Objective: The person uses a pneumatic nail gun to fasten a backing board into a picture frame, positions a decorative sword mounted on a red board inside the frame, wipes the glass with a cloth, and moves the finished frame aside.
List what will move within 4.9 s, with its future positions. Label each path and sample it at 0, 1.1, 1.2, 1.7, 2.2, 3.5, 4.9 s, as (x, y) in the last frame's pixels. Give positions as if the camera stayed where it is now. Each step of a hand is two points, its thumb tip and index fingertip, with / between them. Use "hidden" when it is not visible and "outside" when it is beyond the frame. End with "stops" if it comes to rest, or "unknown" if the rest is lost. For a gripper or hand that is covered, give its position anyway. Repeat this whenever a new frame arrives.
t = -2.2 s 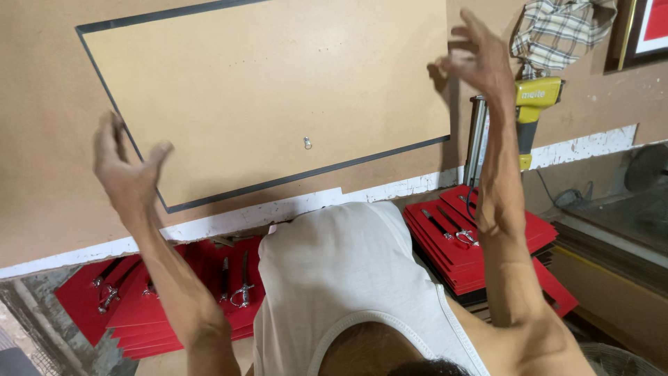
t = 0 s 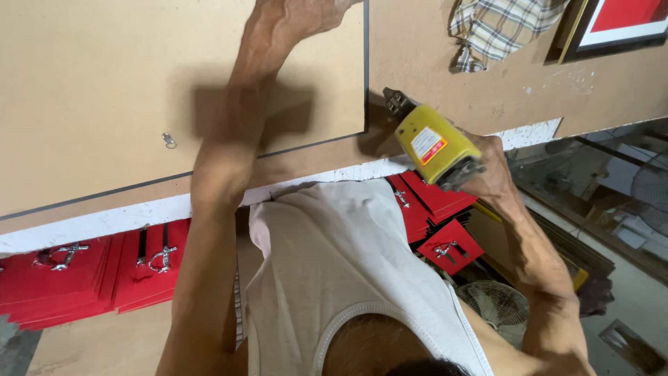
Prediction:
yellow pneumatic nail gun: (436, 141) (433, 97) (434, 84) (439, 64) (438, 30) outside outside
right hand: (440, 162)/(440, 139) (446, 119)/(443, 82) (443, 108)/(445, 69) (448, 102)/(455, 54) (437, 65)/(434, 34) (276, 15)/outside outside

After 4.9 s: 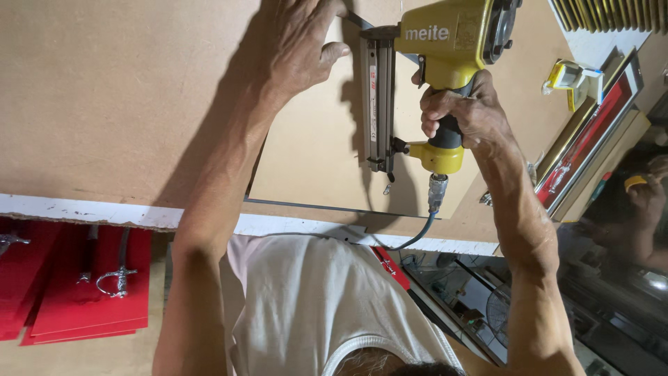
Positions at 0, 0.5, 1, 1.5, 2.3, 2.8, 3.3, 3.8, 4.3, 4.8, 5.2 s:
yellow pneumatic nail gun: (436, 84) (438, 82) (393, 95) (385, 126) (369, 188) (374, 216) (401, 227) (414, 249) (429, 254) (453, 257) (454, 256)
left hand: (345, 57)/(334, 20) (345, 51)/outside (297, 113)/(284, 75) (286, 149)/(271, 116) (288, 183)/(269, 149) (289, 181)/(291, 170) (300, 188)/(303, 174) (348, 196)/(368, 193) (358, 205)/(368, 192) (394, 213)/(410, 205) (393, 210)/(411, 204)
right hand: (432, 108)/(422, 83) (430, 107)/(420, 82) (387, 128)/(369, 102) (377, 162)/(361, 135) (375, 234)/(355, 203) (369, 248)/(363, 241) (387, 257)/(385, 235) (416, 273)/(408, 251) (421, 278)/(420, 258) (447, 278)/(446, 257) (447, 279)/(447, 260)

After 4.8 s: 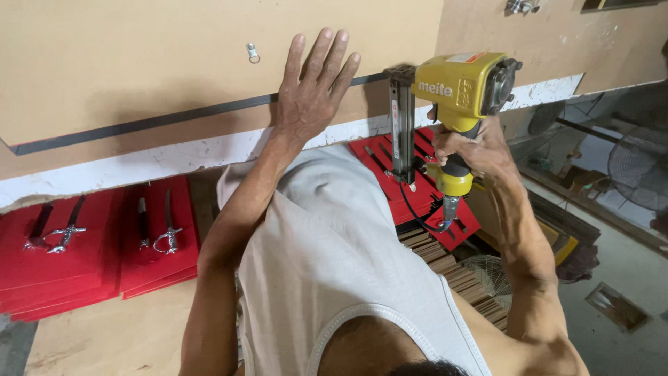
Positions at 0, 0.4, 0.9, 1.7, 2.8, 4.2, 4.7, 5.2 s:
yellow pneumatic nail gun: (455, 113) (455, 111) (507, 45) (502, 14) stops
picture frame with backing board: (214, 37) (214, 37) (214, 37) outside outside hidden hidden hidden
left hand: (337, 80)/(352, 56) (335, 76)/(355, 54) (263, 58)/(254, 23) outside outside unknown
right hand: (441, 148)/(434, 117) (439, 150)/(434, 121) (504, 54)/(490, 32) (589, 31)/outside outside unknown

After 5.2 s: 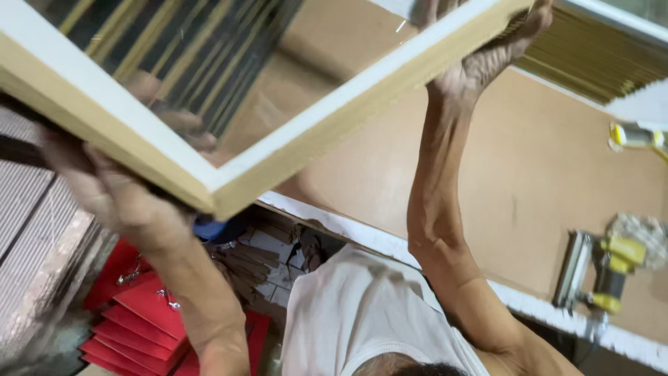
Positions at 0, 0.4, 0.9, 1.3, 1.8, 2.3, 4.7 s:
glazed picture frame with white liner: (235, 57) (419, 162) (445, 171) stops
plaid cloth: (639, 235) hidden hidden hidden (490, 211) (379, 170) (414, 199)
left hand: (114, 137)/(76, 103) (326, 151)/(327, 145) (304, 129)/(311, 143) (313, 137)/(316, 132) (332, 128)/(336, 121) (339, 138)/(341, 129) (334, 134)/(344, 120)
right hand: (549, 43)/(511, 17) (489, 239)/(471, 220) (601, 252)/(611, 247) unknown

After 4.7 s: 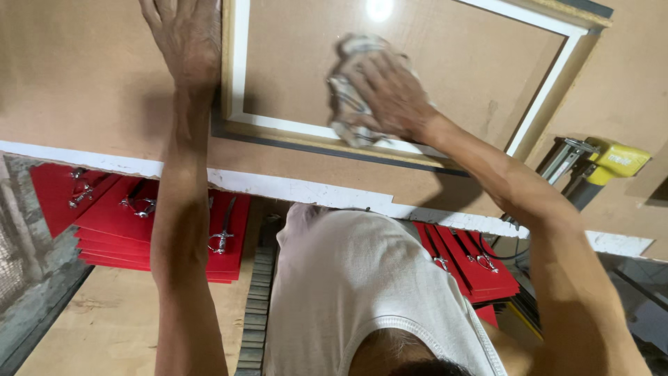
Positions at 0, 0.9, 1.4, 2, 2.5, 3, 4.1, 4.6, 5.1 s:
glazed picture frame with white liner: (397, 65) (397, 65) (397, 65) (383, 56) (395, 92) (387, 55) outside outside (408, 28)
plaid cloth: (365, 89) (466, 133) (383, 58) hidden hidden outside outside outside hidden
left hand: (204, 7)/outside outside outside outside (74, 27)/(156, 1) outside (544, 75)/outside (541, 77)/outside unknown
right hand: (355, 119)/(357, 76) (446, 116)/(491, 119) (357, 56)/(357, 22) (609, 49)/(597, 37) (666, 205)/(606, 152) (562, 103)/(561, 108) outside (498, 184)/(501, 143) (495, 234)/(486, 190)

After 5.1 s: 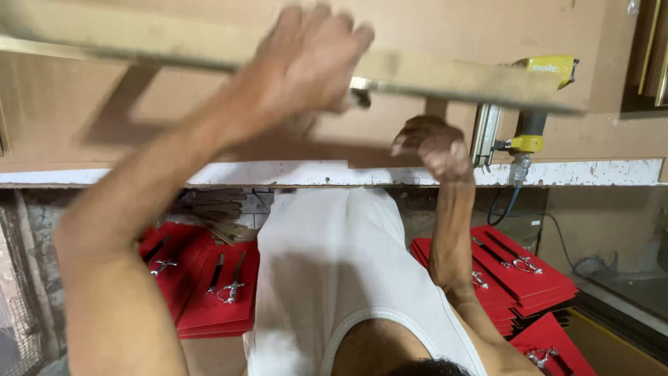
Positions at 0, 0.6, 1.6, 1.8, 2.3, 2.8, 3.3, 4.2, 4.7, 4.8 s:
glazed picture frame with white liner: (292, 12) (286, 42) stops
red board with decorative sword: (519, 266) (519, 266) (519, 266) (519, 266) (535, 278) (566, 332) (588, 257) (476, 159) (479, 166) (479, 165)
right hand: (436, 156)/(417, 122) (348, 189)/(337, 184) (459, 275)/(457, 271) (511, 301)/(508, 300) (537, 289)/(539, 292) (525, 364)/(529, 367) (508, 327)/(519, 313) (455, 255)/(458, 245) (502, 260)/(524, 265) (491, 243)/(501, 244)

